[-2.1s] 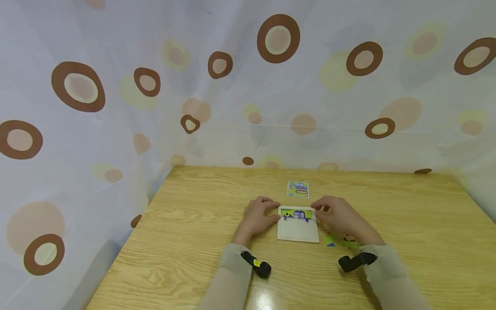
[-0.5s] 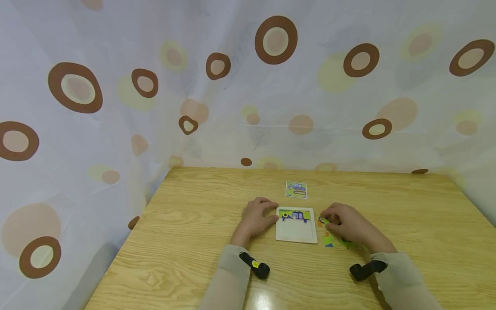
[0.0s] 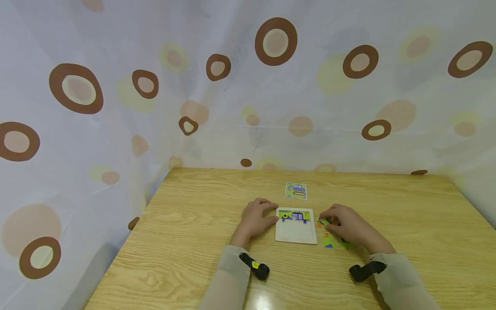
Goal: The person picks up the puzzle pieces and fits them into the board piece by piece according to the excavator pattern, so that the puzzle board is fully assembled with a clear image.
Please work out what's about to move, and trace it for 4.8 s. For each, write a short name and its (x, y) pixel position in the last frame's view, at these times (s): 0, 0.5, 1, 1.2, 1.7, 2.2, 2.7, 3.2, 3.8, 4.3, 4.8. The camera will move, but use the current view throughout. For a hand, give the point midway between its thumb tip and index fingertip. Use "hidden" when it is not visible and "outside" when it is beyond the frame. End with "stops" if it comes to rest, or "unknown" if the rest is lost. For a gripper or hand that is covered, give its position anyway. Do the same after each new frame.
green and orange puzzle piece: (324, 224) (324, 223) (322, 221) (318, 221) (306, 217) (292, 217) (286, 222) stops
right hand: (324, 219) (324, 218) (322, 217) (319, 218) (308, 216) (296, 218) (290, 221) stops

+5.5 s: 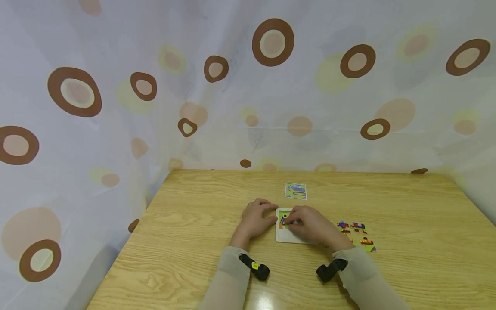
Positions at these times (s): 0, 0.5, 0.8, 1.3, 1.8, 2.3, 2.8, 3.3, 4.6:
purple and red puzzle piece: (343, 226) (343, 226) (343, 226) (343, 226) (343, 226) (343, 226) (343, 226) (342, 226) (323, 220)
right hand: (290, 222) (292, 218) (299, 217) (316, 214) (329, 214) (342, 220) (345, 224) (343, 226) (325, 219)

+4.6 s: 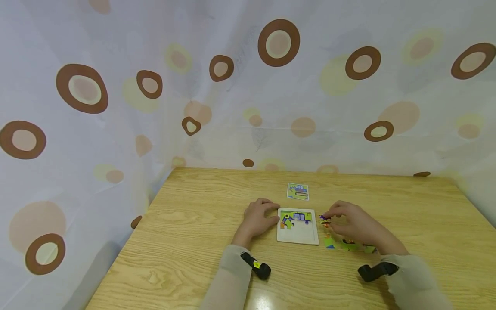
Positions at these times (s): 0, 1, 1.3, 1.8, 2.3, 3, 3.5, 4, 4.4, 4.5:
purple and red puzzle piece: (325, 220) (299, 221) (298, 222) stops
right hand: (327, 219) (303, 220) (301, 220) (300, 222) (300, 221) (300, 222) (301, 223) (301, 222) (304, 219) (308, 217)

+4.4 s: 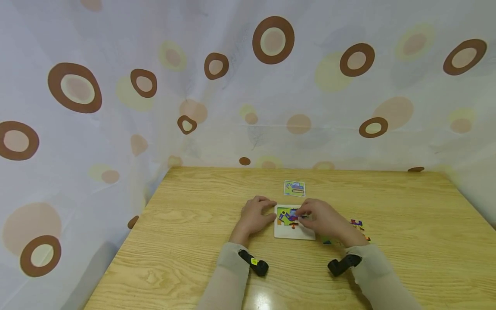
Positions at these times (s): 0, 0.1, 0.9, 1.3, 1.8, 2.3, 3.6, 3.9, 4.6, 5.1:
red, blue and black puzzle piece: (357, 224) (357, 224) (357, 224) (357, 224) (357, 224) (356, 224) (352, 217) (347, 217) (330, 212) (317, 210)
right hand: (300, 216) (305, 214) (331, 211) (346, 214) (357, 218) (357, 220) (352, 215) (347, 215) (332, 212) (320, 210)

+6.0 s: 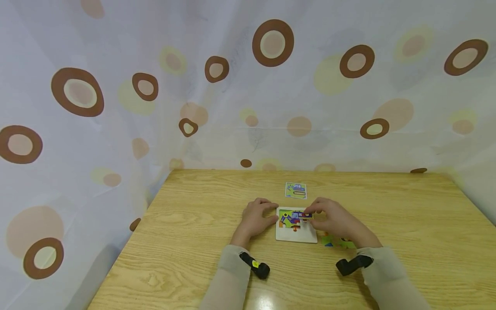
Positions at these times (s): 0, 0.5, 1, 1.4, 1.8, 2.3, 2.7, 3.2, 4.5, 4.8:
right hand: (309, 216) (307, 221) (307, 222) (307, 221) (307, 222) (307, 222) (306, 222) (309, 218) (325, 224) (328, 228)

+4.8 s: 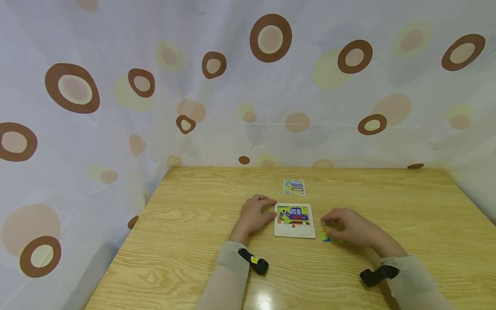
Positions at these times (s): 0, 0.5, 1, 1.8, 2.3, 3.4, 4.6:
green puzzle piece with blue corner: (326, 237) (326, 236) (326, 236) (323, 231) (314, 225) (290, 223) (282, 228)
right hand: (325, 224) (325, 230) (325, 231) (323, 226) (316, 221) (294, 222) (286, 227)

